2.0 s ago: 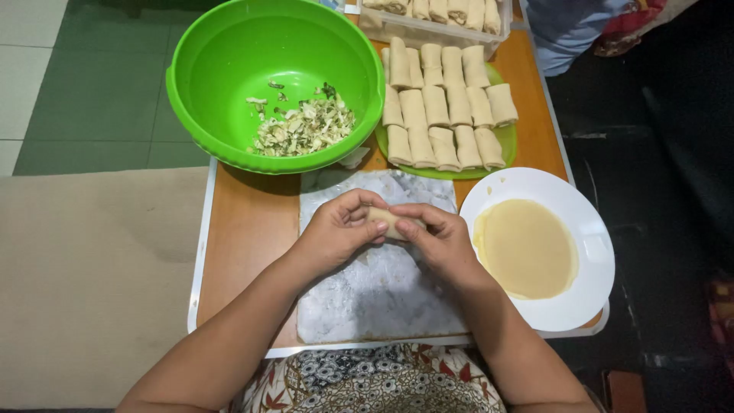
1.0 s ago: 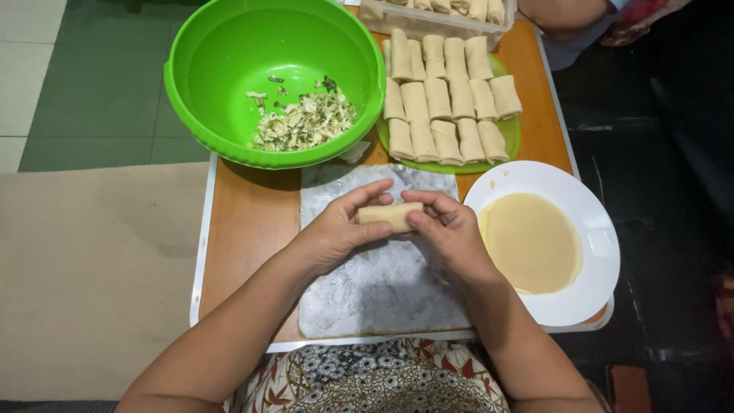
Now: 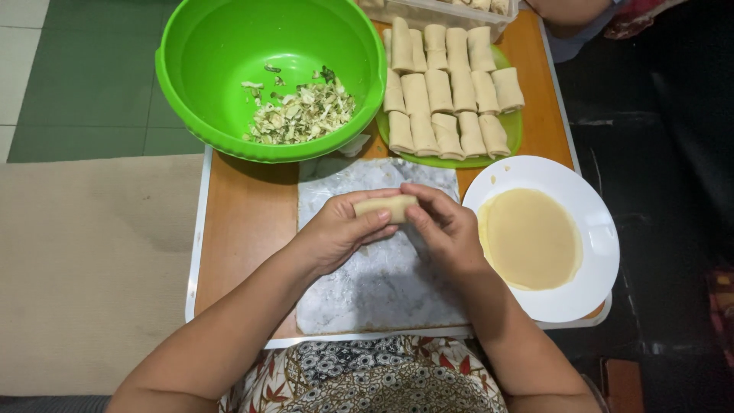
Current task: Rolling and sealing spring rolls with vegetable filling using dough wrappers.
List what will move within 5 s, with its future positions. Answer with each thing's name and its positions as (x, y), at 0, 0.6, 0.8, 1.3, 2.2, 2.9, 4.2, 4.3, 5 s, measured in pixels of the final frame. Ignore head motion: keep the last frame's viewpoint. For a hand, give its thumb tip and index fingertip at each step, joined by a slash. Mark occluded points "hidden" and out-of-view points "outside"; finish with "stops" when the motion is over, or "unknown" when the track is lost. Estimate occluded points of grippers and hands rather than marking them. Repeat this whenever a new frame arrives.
rolled spring roll: (385, 209) (393, 207) (397, 216) (410, 221) (425, 47) (422, 52) (434, 52) stops
left hand: (385, 211)/(402, 194) (387, 211)/(391, 196) (390, 211)/(397, 200) (388, 203)/(384, 173) (371, 199)/(363, 156) (377, 203)/(369, 154) (379, 213)/(389, 183) (389, 221)/(396, 199) (390, 243)/(397, 228)
right hand: (412, 212)/(406, 190) (414, 207)/(409, 184) (399, 222)/(395, 191) (412, 222)/(403, 207) (425, 43)/(429, 42) (424, 54)/(434, 49) (380, 220)/(394, 180) (380, 222)/(396, 183) (386, 221)/(379, 197)

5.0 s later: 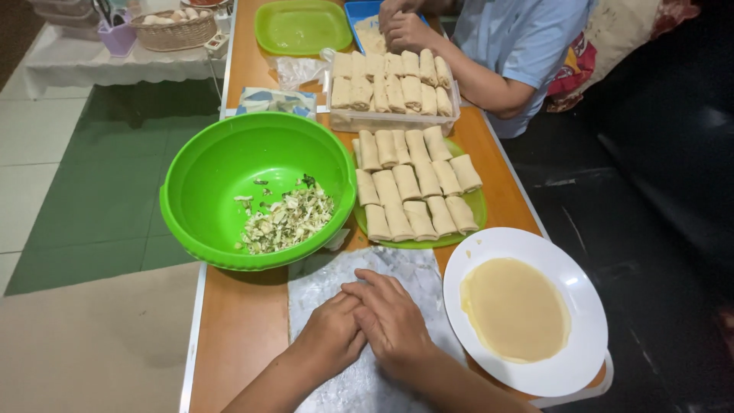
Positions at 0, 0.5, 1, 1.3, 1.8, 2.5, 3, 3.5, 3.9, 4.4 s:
left hand: (368, 327)/(373, 311) (368, 324)/(370, 312) (370, 323)/(372, 311) (374, 322)/(381, 307) (373, 323)/(380, 308) (375, 324)/(380, 310) (375, 325)/(381, 308) (373, 323)/(380, 306) (371, 322)/(378, 305) (372, 337)/(391, 318)
right hand: (356, 309)/(349, 285) (353, 304)/(346, 286) (354, 302)/(350, 283) (385, 274)/(407, 235) (389, 270)/(402, 232) (389, 271)/(409, 238) (404, 266)/(435, 237) (389, 268)/(398, 234) (396, 267)/(412, 235) (443, 270)/(433, 238)

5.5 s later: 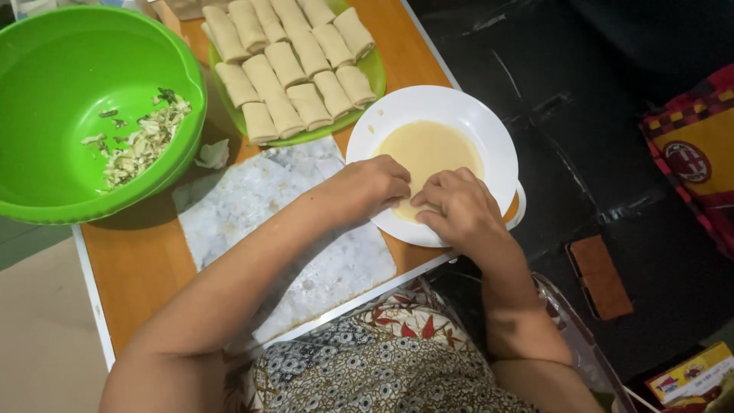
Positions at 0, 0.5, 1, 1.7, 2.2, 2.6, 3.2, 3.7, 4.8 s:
round dough wrapper: (428, 164) (428, 164) (426, 163) (427, 166) (428, 169) (426, 172) (416, 184) (409, 184) (505, 125)
left hand: (398, 205)/(406, 199) (396, 205)/(401, 199) (401, 205)/(403, 197) (410, 176)/(411, 168) (404, 177)/(408, 168) (395, 181)/(401, 173) (399, 173)/(402, 162) (394, 174)/(391, 139) (395, 154)/(395, 142)
right hand: (420, 215)/(417, 201) (427, 216)/(423, 205) (427, 191)/(429, 187) (432, 185)/(434, 164) (445, 174)/(437, 176) (447, 181)/(440, 175) (433, 191)/(425, 187) (400, 206)/(419, 179) (536, 100)/(528, 104)

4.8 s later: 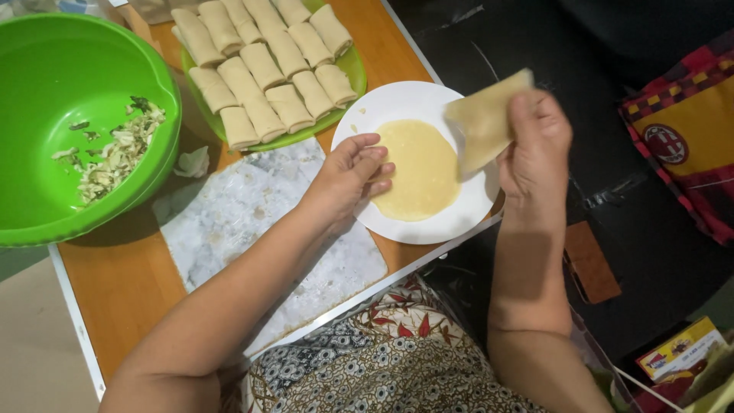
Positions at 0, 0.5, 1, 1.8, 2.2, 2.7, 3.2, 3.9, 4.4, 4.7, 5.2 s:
round dough wrapper: (485, 120) (352, 185) (269, 207) (249, 186) (263, 205) (255, 209) (262, 211) (265, 210) (247, 213) stops
left hand: (379, 153)/(379, 141) (288, 180)/(357, 170) (239, 211)/(248, 191) (218, 187)/(230, 164) (235, 216)/(241, 199) (225, 190)/(208, 179) (227, 175)/(220, 174) (241, 172)/(237, 156) (234, 167)/(224, 140) (185, 120)/(235, 87) (148, 91)/(185, 62)
right hand: (514, 95)/(507, 100) (385, 154)/(379, 127) (322, 197)/(309, 175) (312, 206)/(297, 174) (319, 253)/(306, 238) (269, 172)/(256, 155) (269, 170)/(259, 145) (268, 161)/(272, 151) (236, 189)/(234, 141) (232, 80)/(224, 38) (263, 75)/(261, 38)

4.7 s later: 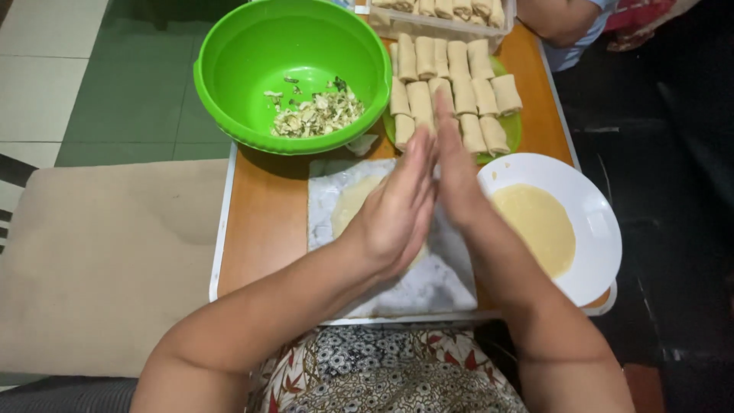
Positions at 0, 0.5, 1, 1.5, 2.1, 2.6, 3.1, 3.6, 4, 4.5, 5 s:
large green plastic bowl: (294, 73) (294, 73) (294, 73) (294, 73) (294, 73) (291, 90) (300, 91) (304, 90) stops
left hand: (409, 141)/(431, 129) (396, 112)/(405, 97) (333, 261)/(321, 214) (353, 273)/(342, 225) (218, 96)/(155, 88) (257, 138)/(188, 111) (261, 144)/(191, 108) (265, 146)/(198, 109) (264, 144)/(189, 108) stops
right hand: (447, 126)/(440, 92) (474, 133)/(465, 102) (463, 266)/(482, 225) (468, 254)/(485, 218) (427, 174)/(424, 141) (330, 164)/(321, 101) (301, 127)/(291, 101) (278, 155)/(273, 145) (339, 93)/(327, 95) (315, 149)/(324, 110) (320, 94)/(314, 88)

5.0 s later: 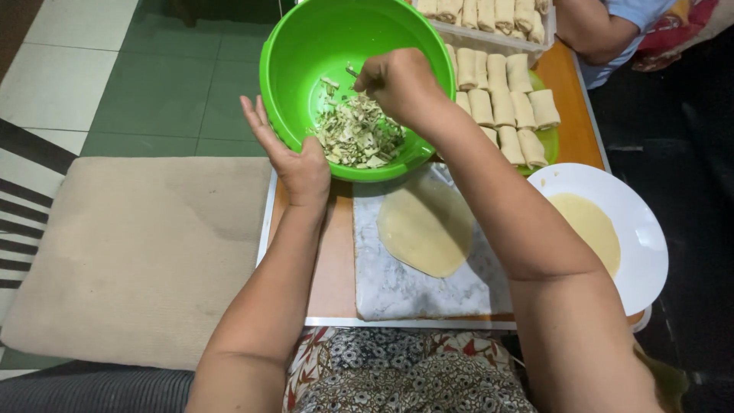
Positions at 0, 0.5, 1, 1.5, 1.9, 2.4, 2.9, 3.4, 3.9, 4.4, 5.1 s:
pinch of shredded vegetable filling: hidden hidden (371, 103) (381, 83) (433, 168) (430, 240) (429, 243) (429, 243) (437, 245) (435, 246) (428, 244)
left hand: (306, 140)/(240, 97) (307, 138)/(240, 97) (312, 141)/(247, 96) (310, 142)/(242, 98) (306, 123)/(242, 104) (421, 215)/(431, 205) (414, 256)/(428, 231) (421, 261)/(429, 232) (423, 274)/(445, 231) (429, 256)/(436, 235) (413, 243)/(434, 205)
right hand: (365, 92)/(360, 85) (393, 110)/(360, 104) (383, 120)/(358, 89) (379, 90)/(376, 82) (430, 177)/(426, 169) (432, 248)/(423, 234) (449, 240)/(449, 227) (442, 245)/(451, 242) (457, 239)/(457, 229) (452, 238)/(454, 232) (431, 259)/(428, 231)

